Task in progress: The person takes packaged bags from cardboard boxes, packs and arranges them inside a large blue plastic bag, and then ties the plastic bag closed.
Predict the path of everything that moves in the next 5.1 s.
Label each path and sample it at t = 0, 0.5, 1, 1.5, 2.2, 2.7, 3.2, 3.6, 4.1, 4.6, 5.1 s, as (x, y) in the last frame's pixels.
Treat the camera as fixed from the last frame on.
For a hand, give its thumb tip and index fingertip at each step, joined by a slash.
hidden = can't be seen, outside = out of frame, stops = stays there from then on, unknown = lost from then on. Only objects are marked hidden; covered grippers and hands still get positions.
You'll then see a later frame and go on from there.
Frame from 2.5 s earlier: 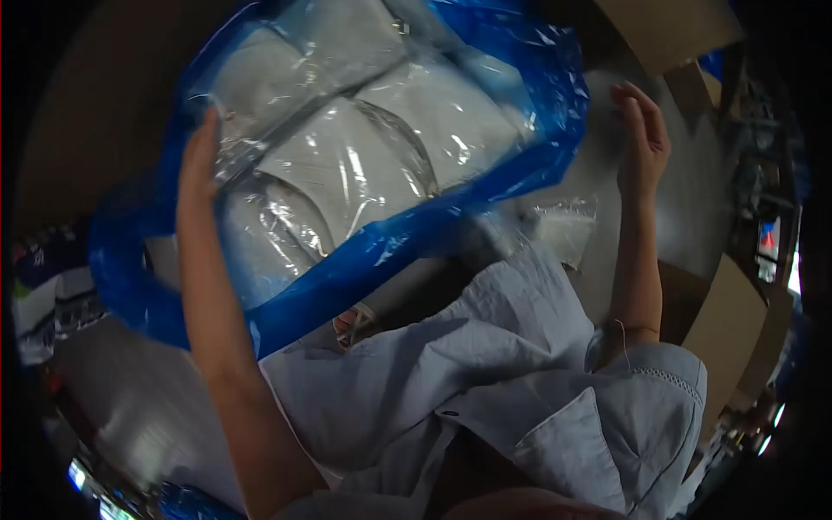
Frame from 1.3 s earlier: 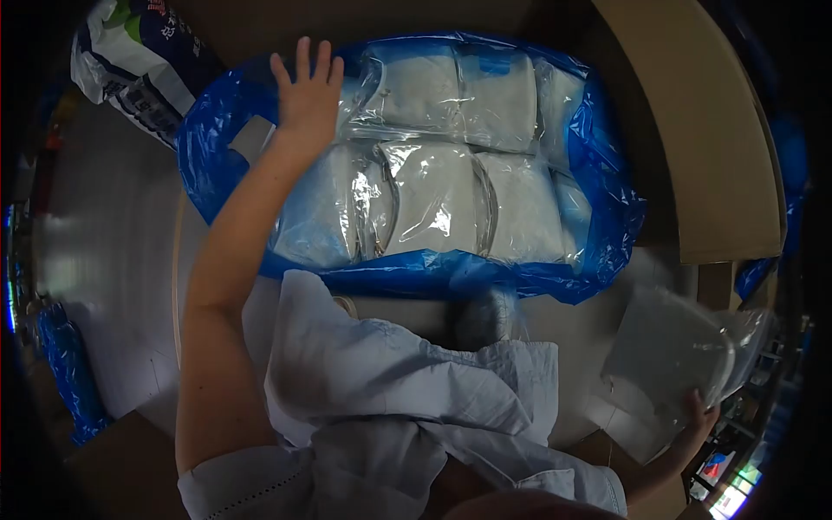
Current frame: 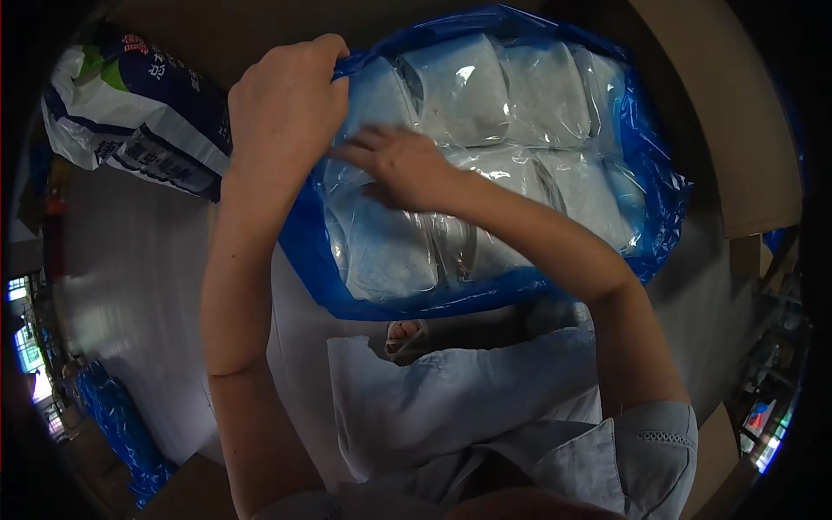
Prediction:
large blue plastic bag: (481, 169) (466, 176) (471, 208) (464, 179) (464, 179) (464, 179) (472, 165) (440, 180) (481, 181) (472, 197) (491, 189)
white handbag in clear wrap: (373, 107) (370, 117) (488, 73) stops
white handbag in clear wrap: (559, 316) (559, 316) (559, 316) (555, 314) (663, 376) (557, 230) (441, 191) (367, 122) (381, 96) (374, 118) (374, 118)
left hand: (333, 75)/(334, 53) (329, 58)/(328, 44) (400, 98)/(382, 62) (566, 302)/(577, 264) (630, 383)/(668, 329) (516, 207)/(508, 183) (271, 207)/(255, 171) (238, 225)/(212, 160) (343, 166)/(312, 135) (252, 262)/(256, 248) (302, 163)/(202, 99)
right hand: (361, 207)/(334, 165) (402, 141)/(389, 116) (456, 176)/(439, 142) (574, 336)/(586, 309) (699, 367)/(689, 346) (630, 278)/(639, 175) (471, 164)/(466, 173) (371, 138)/(421, 70) (365, 165)/(350, 115) (694, 146)/(694, 146) (729, 142)/(725, 139)

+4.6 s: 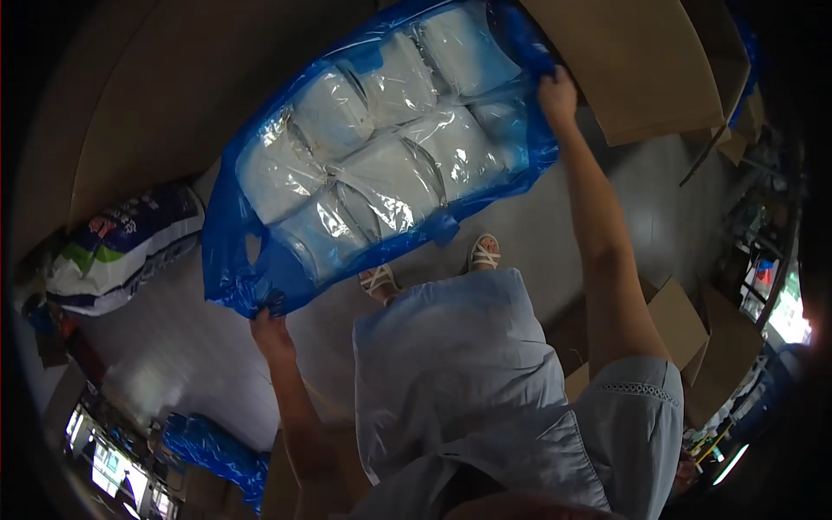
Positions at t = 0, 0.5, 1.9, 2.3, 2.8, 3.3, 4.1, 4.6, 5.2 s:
large blue plastic bag: (380, 156) (390, 145) (382, 147) (396, 153) (390, 164) (357, 134) (362, 119) (384, 121) (379, 139)
left hand: (262, 300)/(258, 288) (260, 268)/(207, 273) (130, 410)/(143, 418) (187, 394)/(179, 364) (167, 421)/(152, 393) unknown
right hand: (547, 74)/(551, 69) (550, 95)/(553, 86) unknown

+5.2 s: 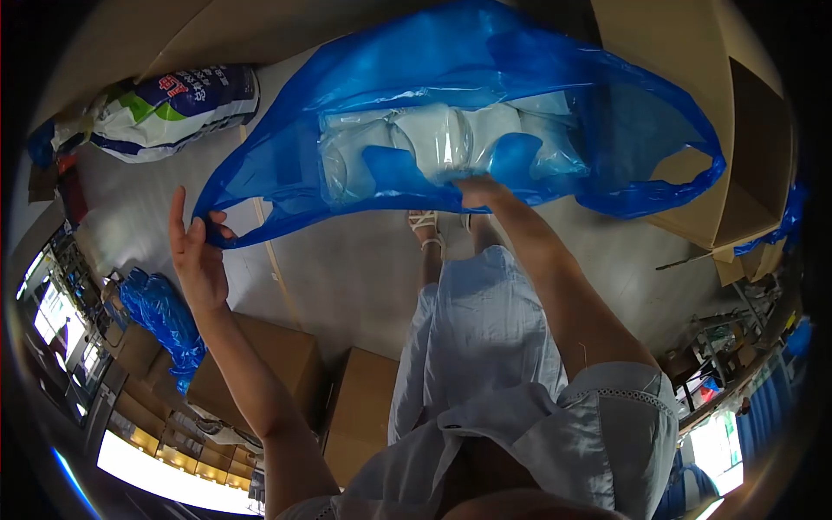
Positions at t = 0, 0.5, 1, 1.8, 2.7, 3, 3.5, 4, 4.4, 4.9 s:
large blue plastic bag: (455, 123) (375, 166) (422, 147) (533, 142) stops
white handbag in clear wrap: hidden hidden hidden hidden (641, 78) (641, 78) (641, 78) (646, 88) (643, 128) (702, 233)
white handbag in clear wrap: hidden hidden hidden (673, 54) (673, 54) (673, 54) (673, 54) (673, 54) (652, 49) (744, 105)
left hand: (196, 219)/(185, 188) (205, 272)/(184, 216) (228, 222)/(208, 186) (557, 349)/(560, 324) (737, 203)/(735, 185) (704, 153)/(692, 144) (685, 107)/(662, 110) (676, 98)/(664, 99) (661, 135)/(655, 137) (685, 213)/(678, 215)
right hand: (464, 215)/(456, 185) (362, 198)/(339, 197) (414, 189)/(407, 169) (725, 305)/(714, 299) (729, 242)/(716, 248) (724, 87)/(708, 84) (687, 87)/(682, 85) (690, 127)/(688, 125) (661, 57)/(655, 58) (750, 146)/(738, 126)

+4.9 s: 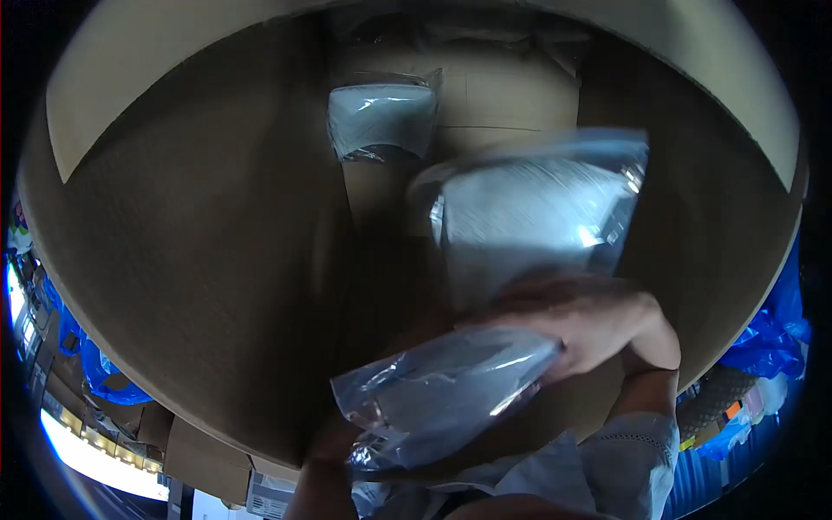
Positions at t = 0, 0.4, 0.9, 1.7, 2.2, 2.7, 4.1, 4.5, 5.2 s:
large blue plastic bag: (98, 364) (98, 364) (98, 364) (98, 364) (98, 364) (98, 364) (98, 364) (98, 364) (163, 239)
white handbag in clear wrap: (442, 396) (423, 461) (423, 429) (424, 477) outside outside (152, 328) stops
white handbag in clear wrap: (526, 227) (361, 360) (356, 351) (354, 389) (306, 483) outside (147, 335) stops
white handbag in clear wrap: (381, 120) (381, 120) (408, 159) (541, 167) (570, 462) outside (180, 324) (152, 381) (169, 393)
left hand: (389, 371)/(393, 363) (357, 434)/(358, 423) (350, 424)/(347, 413) (371, 407)/(363, 391) (352, 503)/(342, 477) outside/(276, 509) (186, 334)/(187, 328) (150, 365)/(160, 355) (124, 311)/(116, 297)
right hand: (521, 362)/(472, 298) (427, 88)/(446, 50) (430, 168)/(441, 146) (582, 176)/(594, 186) (650, 465)/(654, 466) outside (173, 346)/(174, 345) (132, 407)/(139, 414) (159, 403)/(163, 383)

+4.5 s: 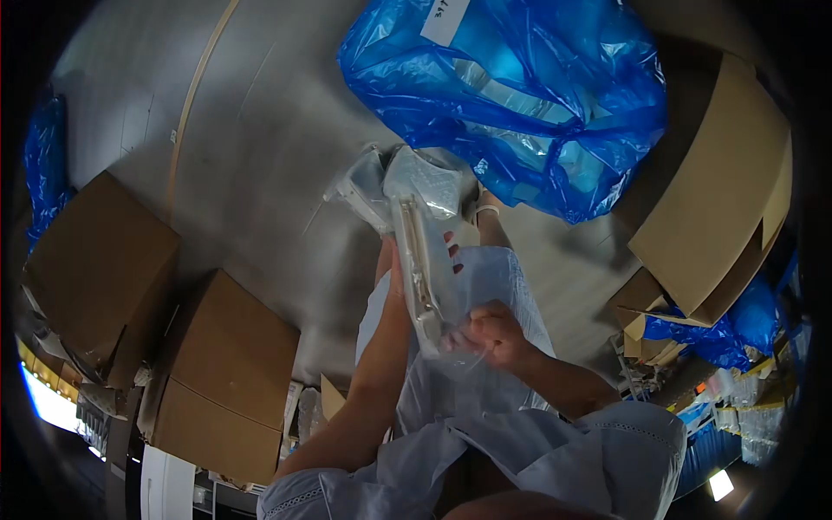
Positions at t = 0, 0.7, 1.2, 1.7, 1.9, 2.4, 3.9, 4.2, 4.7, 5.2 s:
large blue plastic bag: (507, 97) (514, 89) (511, 88) (493, 114) (493, 116) (477, 105) (517, 140) (450, 133) (505, 107) (516, 99)
white handbag in clear wrap: (429, 182) (429, 182) (429, 182) (429, 182) (429, 182) (420, 217) (521, 93) stops
white handbag in clear wrap: (364, 188) (364, 188) (364, 188) (364, 188) (364, 188) (364, 188) (364, 188) (362, 193) (461, 279) (631, 141)
white handbag in clear wrap: (426, 270) (484, 293) (471, 79) (425, 55) (436, 43) stops
left hand: (408, 238)/(432, 226) (533, 131)/(535, 103) (341, 42)/outside outside outside outside (399, 15)/outside (321, 29)/outside (430, 43)/outside (478, 29)/outside
right hand: (471, 325)/(490, 337) (518, 305)/(516, 272) (508, 86)/(503, 77) (460, 46)/(487, 33) (395, 211)/(391, 186) (421, 220)/(435, 200) (439, 239)/(436, 225) (385, 188)/(390, 186) (487, 258)/(484, 236) (611, 164)/(605, 155)

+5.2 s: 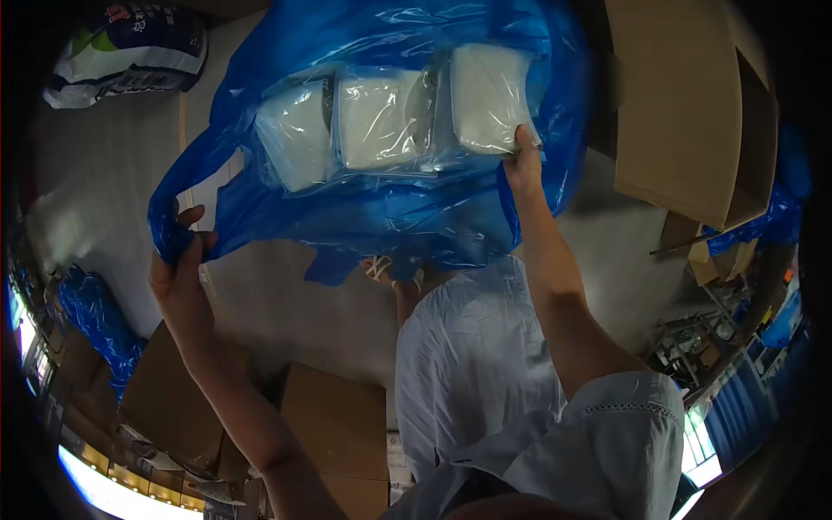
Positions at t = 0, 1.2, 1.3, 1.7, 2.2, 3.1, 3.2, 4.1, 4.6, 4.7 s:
large blue plastic bag: (397, 130) (433, 95) (433, 95) (433, 95) (433, 95) (433, 95) (433, 95) hidden hidden hidden
white handbag in clear wrap: (491, 97) (536, 129) (536, 129) hidden hidden hidden hidden hidden hidden hidden
left hand: (192, 237)/(179, 205) (456, 308)/(423, 272) (487, 339)/(469, 309) (635, 284)/(634, 251) (739, 119)/(730, 80) (728, 93)/(707, 62) (726, 96)/(705, 64) (726, 109)/(707, 81) stops
right hand: (521, 124)/(515, 117) (673, 262)/(672, 250) (689, 263)/(697, 251) (723, 225)/(695, 218) (729, 221)/(705, 224) (595, 33)/(588, 23) (581, 24)/(575, 14) (623, 29)/(621, 17) (622, 40)/(615, 30) (621, 47)/(615, 42)

